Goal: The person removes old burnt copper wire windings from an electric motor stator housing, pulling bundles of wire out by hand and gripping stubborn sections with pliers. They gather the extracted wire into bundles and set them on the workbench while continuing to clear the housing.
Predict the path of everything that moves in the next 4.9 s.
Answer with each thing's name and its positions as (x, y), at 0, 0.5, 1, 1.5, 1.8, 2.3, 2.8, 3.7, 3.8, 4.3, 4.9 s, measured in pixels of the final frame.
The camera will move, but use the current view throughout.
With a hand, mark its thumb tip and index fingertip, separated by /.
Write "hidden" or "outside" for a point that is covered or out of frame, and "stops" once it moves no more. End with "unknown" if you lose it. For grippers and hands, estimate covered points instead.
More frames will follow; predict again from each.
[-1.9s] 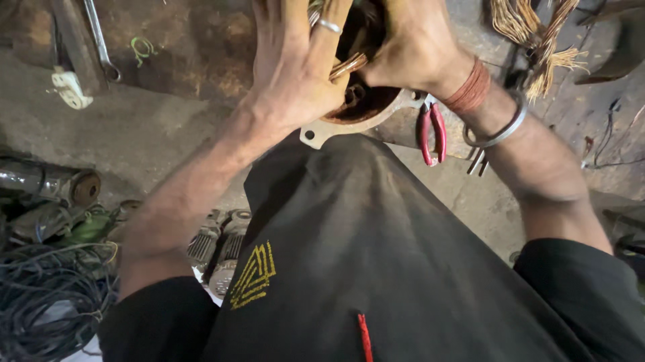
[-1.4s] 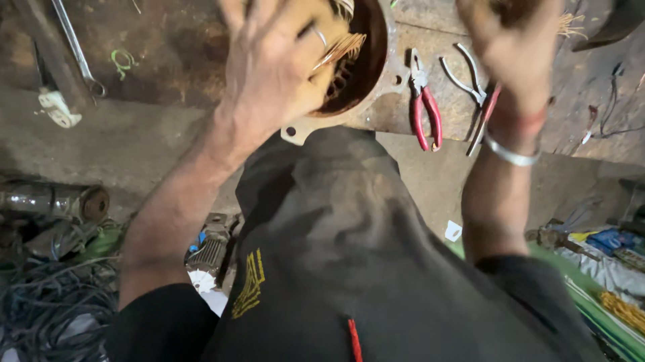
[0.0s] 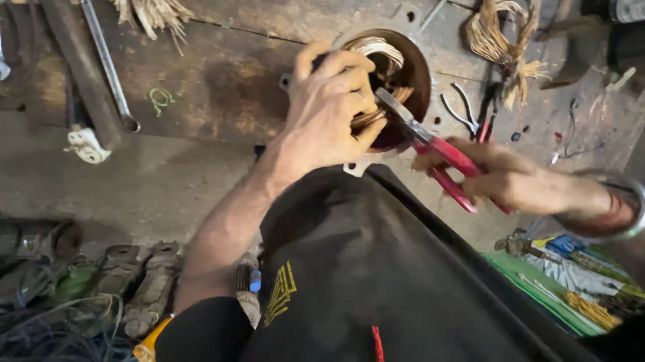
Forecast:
grey metal stator housing: (371, 90) (372, 96) (370, 100) (359, 92) (354, 86) (343, 86) (346, 86) (365, 104) (366, 104) (366, 93) (358, 82)
red-handled combination pliers: (431, 144) (419, 154) (413, 179) (387, 181) (396, 171) (426, 164) (418, 156) (422, 175) (417, 181) (408, 185) (416, 156)
copper wire bundle: (381, 111) (385, 113) (391, 149) (379, 146) (377, 123) (396, 105) (392, 88) (396, 147) (393, 155) (401, 152) (393, 118)
left hand: (380, 124)/(366, 111) (380, 128)/(365, 112) (385, 139)/(370, 128) (385, 140)/(370, 127) (389, 151)/(387, 112) (422, 90)/(395, 99) (418, 75)/(398, 80) (385, 149)/(397, 134) (387, 155)/(389, 143) (397, 155)/(387, 142) (403, 123)/(372, 129)
right hand: (470, 196)/(420, 164) (452, 219)/(431, 213) (426, 217)/(418, 209) (397, 199)/(392, 190) (408, 227)/(384, 207) (463, 224)/(415, 189) (433, 218)/(408, 184) (414, 222)/(406, 213) (407, 222)/(399, 210) (387, 190)/(392, 179) (432, 217)/(414, 190)

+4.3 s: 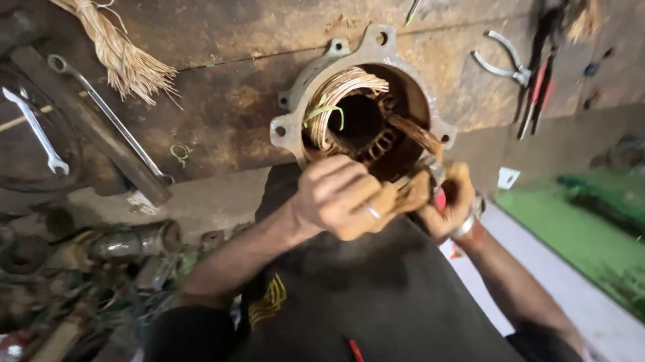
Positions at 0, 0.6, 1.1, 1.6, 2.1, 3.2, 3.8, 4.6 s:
grey metal stator housing: (360, 116) (350, 105) (350, 105) (350, 105) (351, 98) (369, 111) (370, 117) (360, 104)
red-handled combination pliers: (436, 183) (419, 182) (416, 160) (430, 176) (479, 145) (408, 180) (410, 189) (412, 179)
copper wire bundle: (417, 161) (387, 158) (386, 160) (383, 165) (408, 127) (410, 115) (423, 119) (403, 114)
left hand: (398, 197)/(385, 185) (399, 162)/(367, 171) (404, 193)/(356, 199) (391, 181)/(340, 191) (399, 147)/(382, 138) (414, 150)/(375, 128) (420, 132)/(382, 124) (391, 154)/(361, 122)
right hand: (416, 186)/(420, 175) (456, 239)/(429, 218) (422, 203)/(424, 210) (441, 233)/(428, 238) (507, 207)/(461, 195) (447, 230)/(441, 201) (456, 249)/(444, 244) (452, 224)/(435, 181)

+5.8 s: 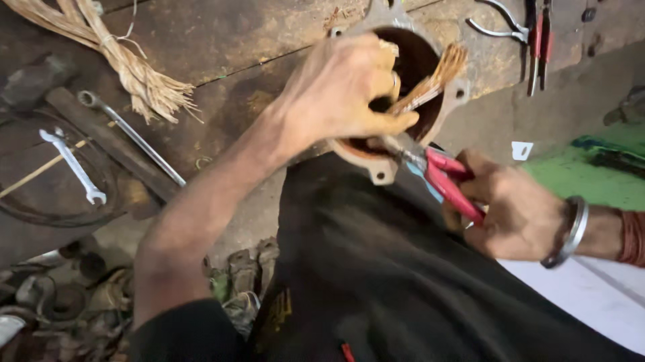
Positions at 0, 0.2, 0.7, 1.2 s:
red-handled combination pliers: (429, 165) (437, 182) (410, 177) (444, 159)
copper wire bundle: (423, 93) (434, 119) (456, 153) (445, 97)
left hand: (407, 123)/(378, 95) (412, 137)/(380, 104) (423, 151)/(382, 99) (451, 154)/(422, 69)
right hand: (467, 225)/(451, 217) (466, 225)/(460, 221) (407, 194)/(404, 186) (458, 191)/(444, 157)

